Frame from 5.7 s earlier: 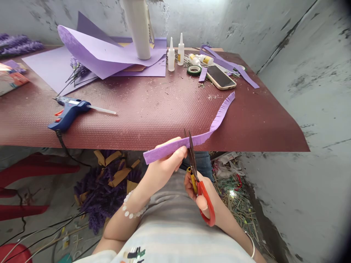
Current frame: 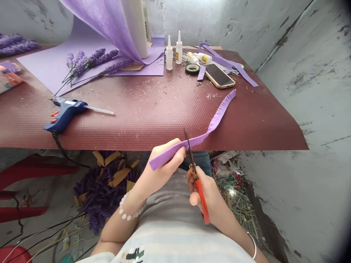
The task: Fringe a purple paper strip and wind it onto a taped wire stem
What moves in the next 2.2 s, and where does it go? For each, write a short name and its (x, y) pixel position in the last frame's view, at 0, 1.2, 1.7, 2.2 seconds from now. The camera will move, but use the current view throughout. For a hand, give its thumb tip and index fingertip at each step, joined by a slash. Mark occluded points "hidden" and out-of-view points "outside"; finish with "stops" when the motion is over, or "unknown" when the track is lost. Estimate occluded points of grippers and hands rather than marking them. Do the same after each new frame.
left hand: (184, 148)/(180, 161) (185, 145)/(185, 157) stops

